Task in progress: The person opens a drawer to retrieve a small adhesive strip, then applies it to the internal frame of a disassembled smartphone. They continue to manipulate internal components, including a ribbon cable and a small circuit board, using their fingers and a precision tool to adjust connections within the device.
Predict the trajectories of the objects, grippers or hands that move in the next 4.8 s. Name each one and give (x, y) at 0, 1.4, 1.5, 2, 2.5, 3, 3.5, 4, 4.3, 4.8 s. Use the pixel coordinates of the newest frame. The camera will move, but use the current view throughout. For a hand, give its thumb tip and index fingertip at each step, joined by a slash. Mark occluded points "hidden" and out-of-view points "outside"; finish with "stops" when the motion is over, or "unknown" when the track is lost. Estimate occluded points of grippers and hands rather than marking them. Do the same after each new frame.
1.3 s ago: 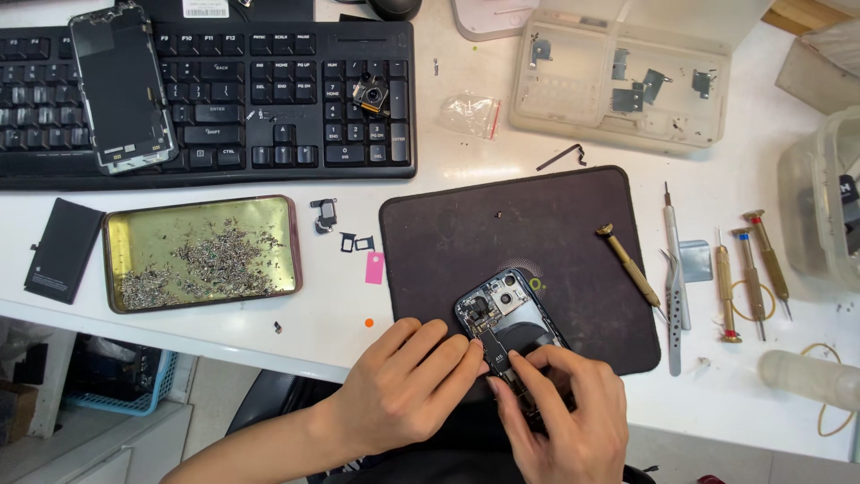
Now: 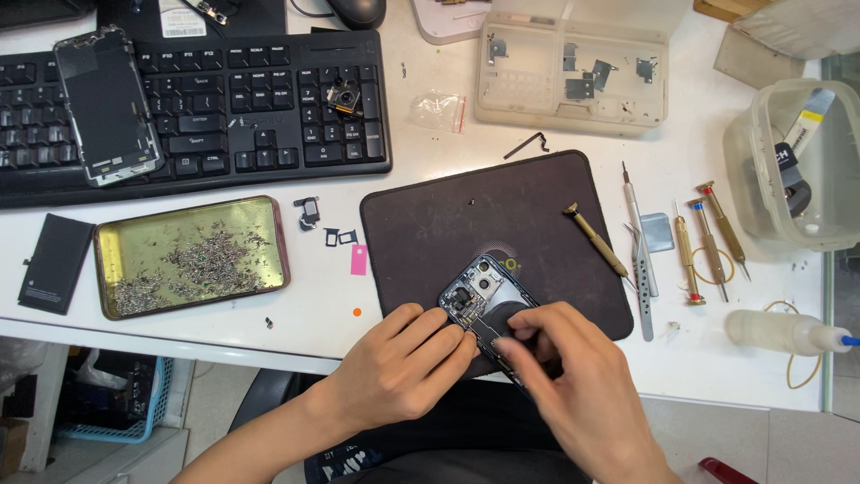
opened blue smartphone frame: (497, 317) (497, 318) (498, 317) (503, 317) (504, 316) (508, 318) (520, 338) (519, 332) (517, 332) (492, 339)
small phone circuit board: (489, 339) (489, 332) (490, 331) (485, 334) (487, 333) (495, 350) (601, 302) (590, 287) (583, 290) (583, 290)
left hand: (464, 352)/(467, 337) (463, 351)/(468, 336) (463, 351)/(468, 336) (463, 351)/(467, 333) (470, 349)/(457, 324) (466, 344)/(457, 323) (476, 346)/(455, 298) (471, 357)/(454, 300) (464, 354)/(459, 295) (464, 367)/(459, 282)
right hand: (506, 352)/(517, 326) (495, 353)/(513, 331) (496, 354)/(512, 330) (483, 359)/(497, 331) (486, 357)/(505, 332) (516, 366)/(519, 362) (600, 306)/(623, 300) (590, 324)/(603, 311) (545, 377)/(568, 335) (479, 403)/(537, 327)

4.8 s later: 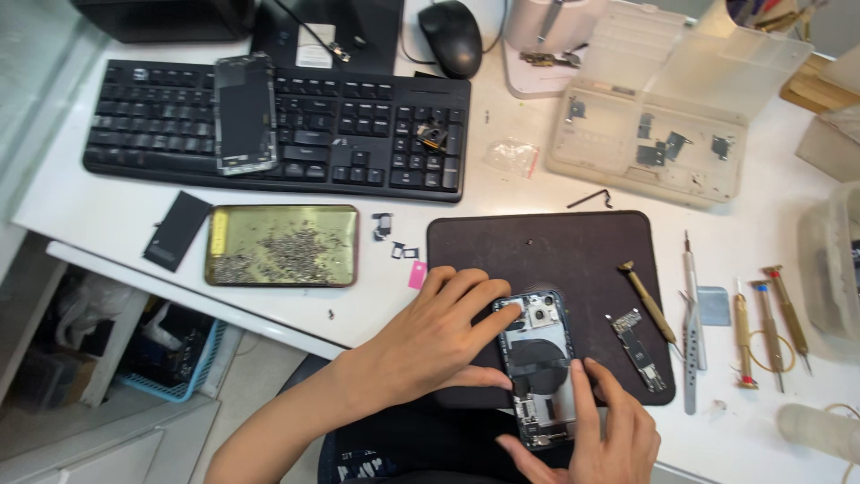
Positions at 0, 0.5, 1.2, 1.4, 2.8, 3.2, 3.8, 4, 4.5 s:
opened blue smartphone frame: (539, 368) (540, 358) (543, 357) (543, 357) (543, 357) (543, 357) (543, 356) (549, 351) (554, 348)
small flex cable with metal connector: (339, 52) (339, 52) (339, 52) (339, 52) (335, 64) (387, 86) (518, 315) (520, 317) hidden
left hand: (506, 391)/(514, 311) (342, 261)/(332, 215) (210, 234)/(194, 204) (246, 271)/(233, 240) (347, 77)/(331, 57) (392, 114)/(386, 89) (494, 322)/(495, 303) (500, 315)/(500, 302) (491, 312)/(498, 299)
right hand: (510, 436)/(579, 371) (514, 416)/(578, 351) (599, 368)/(618, 326) (599, 367)/(614, 328) (595, 372)/(606, 353) (520, 418)/(593, 344) (536, 420)/(571, 341) (537, 421)/(572, 345) (536, 400)/(560, 353)

